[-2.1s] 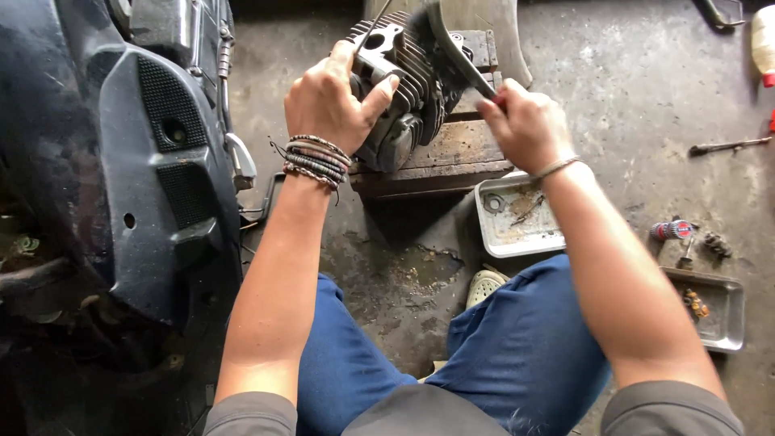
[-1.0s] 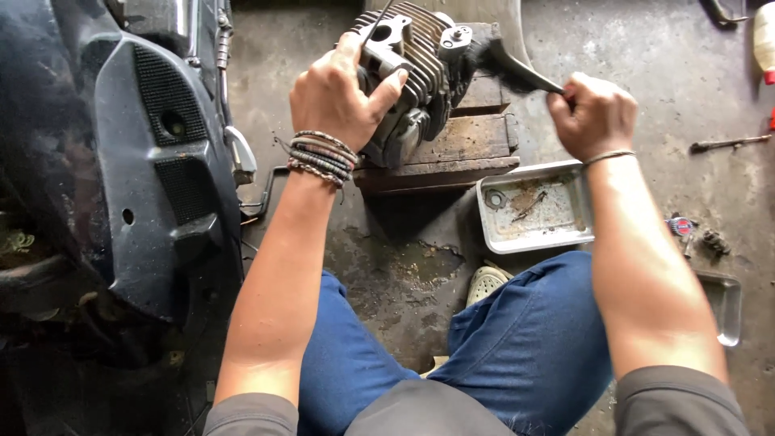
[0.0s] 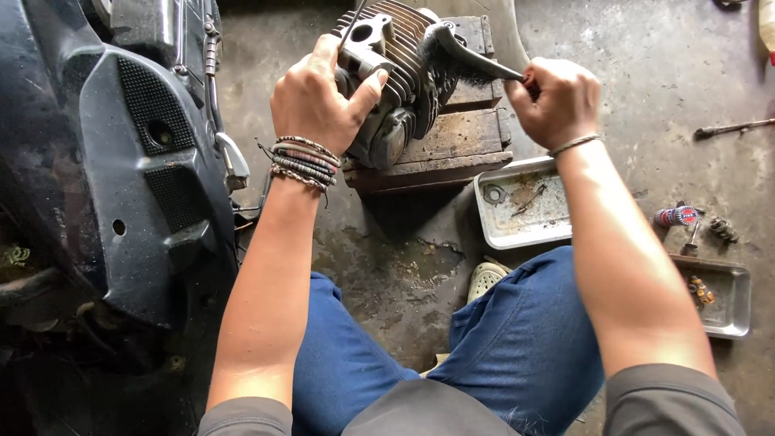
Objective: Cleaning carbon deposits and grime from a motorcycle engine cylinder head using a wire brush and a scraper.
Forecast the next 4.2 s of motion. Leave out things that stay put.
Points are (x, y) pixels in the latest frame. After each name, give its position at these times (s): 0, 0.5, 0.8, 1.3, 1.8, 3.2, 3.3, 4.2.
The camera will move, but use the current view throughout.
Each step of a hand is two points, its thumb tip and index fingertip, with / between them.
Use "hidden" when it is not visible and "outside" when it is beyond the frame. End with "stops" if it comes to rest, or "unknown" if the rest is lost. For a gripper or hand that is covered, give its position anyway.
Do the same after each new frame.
wire brush with red handle: (487, 65) (503, 64) (497, 59) (490, 58) (486, 59) (504, 42) (455, 63) (473, 52)
right hand: (515, 72)/(531, 93) (534, 72)/(545, 83) (524, 69)/(532, 89) (517, 73)/(526, 95) (517, 75)/(522, 94) (487, 93)/(491, 82) (464, 111)/(463, 92) (478, 98)/(481, 82)

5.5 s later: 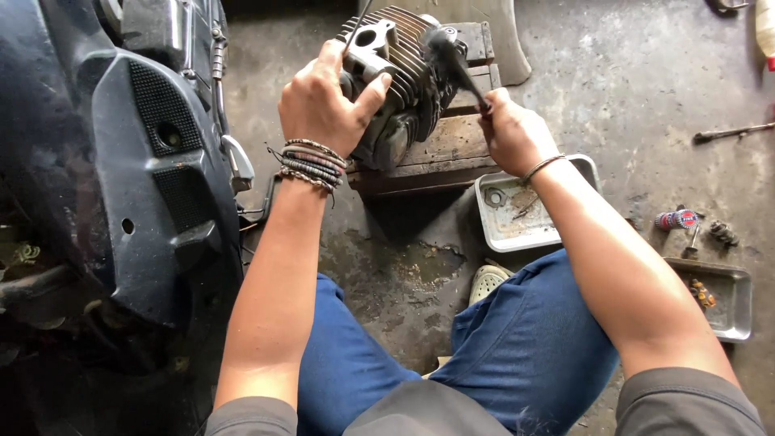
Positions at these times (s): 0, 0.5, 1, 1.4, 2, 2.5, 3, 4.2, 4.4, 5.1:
wire brush with red handle: (467, 80) (482, 74) (484, 72) (477, 72) (491, 67) (480, 69) (481, 69) (513, 57) (524, 49) (519, 62)
right hand: (484, 118)/(492, 101) (493, 124)/(502, 100) (488, 124)/(498, 102) (491, 123)/(504, 109) (503, 116)/(515, 97) (489, 119)/(498, 99) (500, 113)/(508, 95) (531, 99)/(536, 88) (542, 65)/(547, 75) (552, 56)/(558, 73)

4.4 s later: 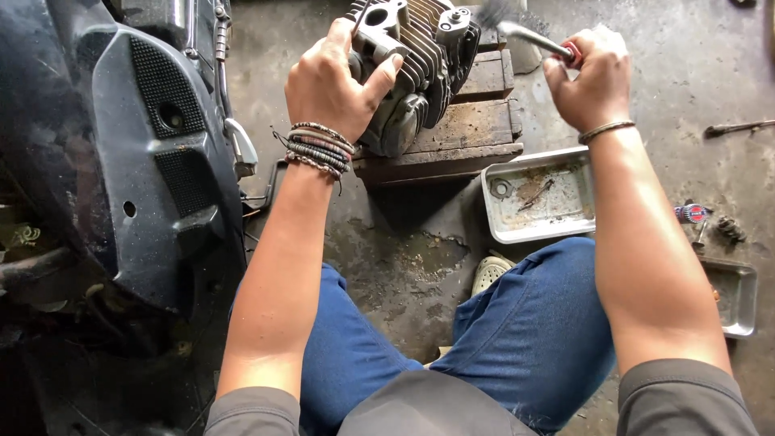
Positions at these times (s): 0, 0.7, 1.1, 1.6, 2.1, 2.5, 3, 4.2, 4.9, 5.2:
wire brush with red handle: (538, 39) (531, 53) (533, 41) (515, 49) (525, 50) (526, 51) (518, 57) (546, 41) (522, 48) (524, 49)
thin metal scraper: (362, 15) (370, 3) (368, 8) (363, 6) (364, 5) (362, 9) (359, 8) outside (360, 0) outside
right hand: (556, 56)/(561, 66) (565, 47)/(571, 65) (565, 41)/(574, 63) (532, 46)/(559, 65) (554, 55)/(565, 69) (567, 67)/(581, 80) (567, 67)/(577, 82) (581, 56)/(586, 72) (554, 63)/(570, 72) (557, 61)/(572, 73)

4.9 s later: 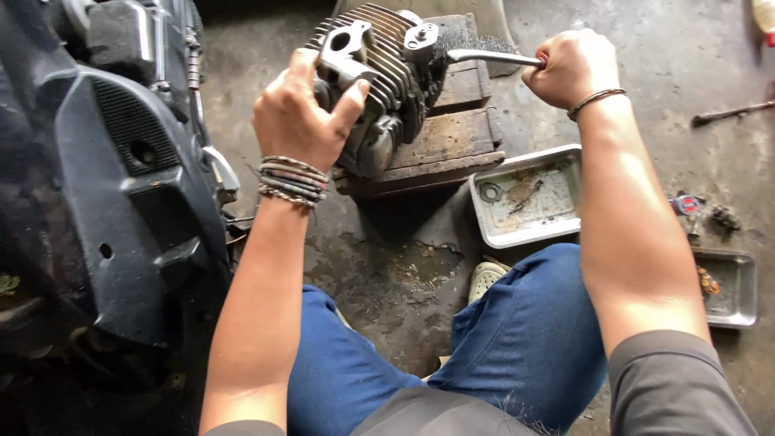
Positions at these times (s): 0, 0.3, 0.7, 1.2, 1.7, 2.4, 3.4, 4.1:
wire brush with red handle: (503, 56) (505, 56) (484, 64) (503, 56) (506, 59) (505, 55) (494, 58) (495, 53)
right hand: (535, 70)/(552, 78) (538, 68)/(554, 78) (524, 65)/(536, 75) (537, 66)/(554, 71) (541, 66)/(558, 77) (534, 56)/(553, 76) (525, 65)/(539, 74) (527, 53)/(549, 63)

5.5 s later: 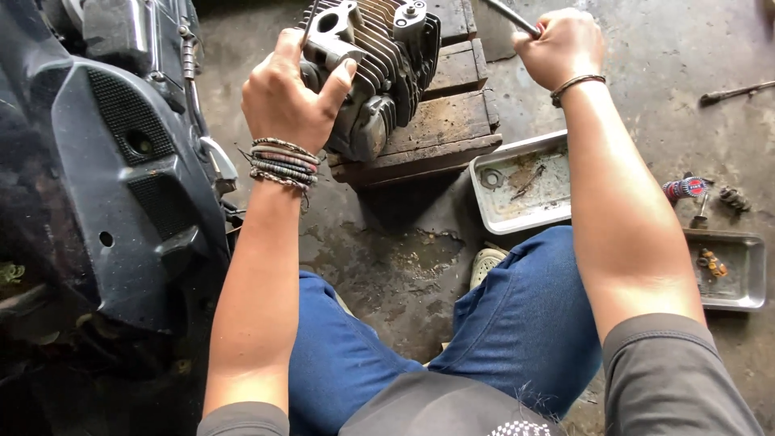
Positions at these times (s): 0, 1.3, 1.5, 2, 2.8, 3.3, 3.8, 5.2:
wire brush with red handle: (513, 17) (490, 65) (481, 65) (493, 109) stops
finned engine cylinder head: (369, 68) (369, 77) (368, 76) (369, 79) (340, 77) (385, 88) (379, 88) (382, 79)
thin metal scraper: (309, 18) (289, 22) (300, 14) (314, 22) (416, 78) (455, 60) (454, 74) hidden
left hand: (348, 60)/(312, 38) (332, 69)/(306, 26) (328, 75)/(306, 29) (336, 92)/(316, 52) (403, 95)/(417, 100) (397, 93)/(380, 49) (382, 88)/(363, 53) (339, 40)/(353, 14)
right hand: (526, 34)/(534, 50) (469, 78)/(472, 80) (463, 80)/(477, 77) (490, 60)/(501, 60) (435, 84)/(417, 60) (472, 60)/(462, 60) (482, 85)/(456, 71) (474, 88)/(440, 64)

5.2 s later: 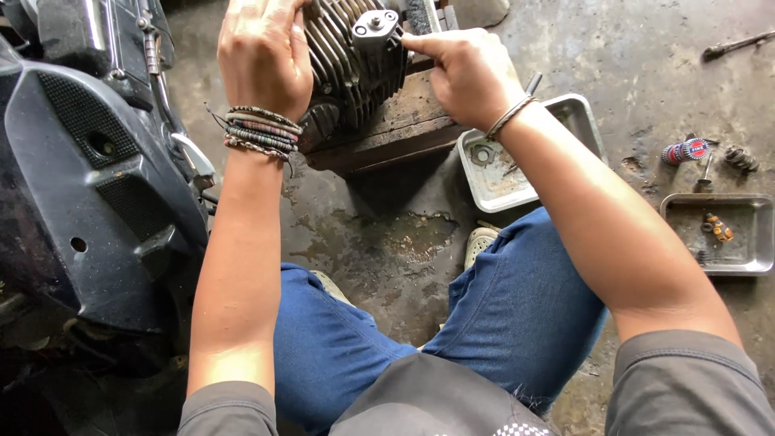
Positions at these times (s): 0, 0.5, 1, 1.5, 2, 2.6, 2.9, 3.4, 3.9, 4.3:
thin metal scraper: hidden (426, 57) (421, 53) (430, 46) (427, 50) (424, 46) (421, 38) (415, 43) (432, 25) (422, 32)
right hand: (445, 62)/(407, 39) (446, 65)/(412, 43) (447, 68)/(412, 44) (455, 59)/(415, 33) (448, 61)/(412, 39) (444, 59)/(413, 35) (443, 49)/(419, 33) (436, 48)/(410, 42) (455, 29)/(429, 21) (445, 32)/(422, 27)

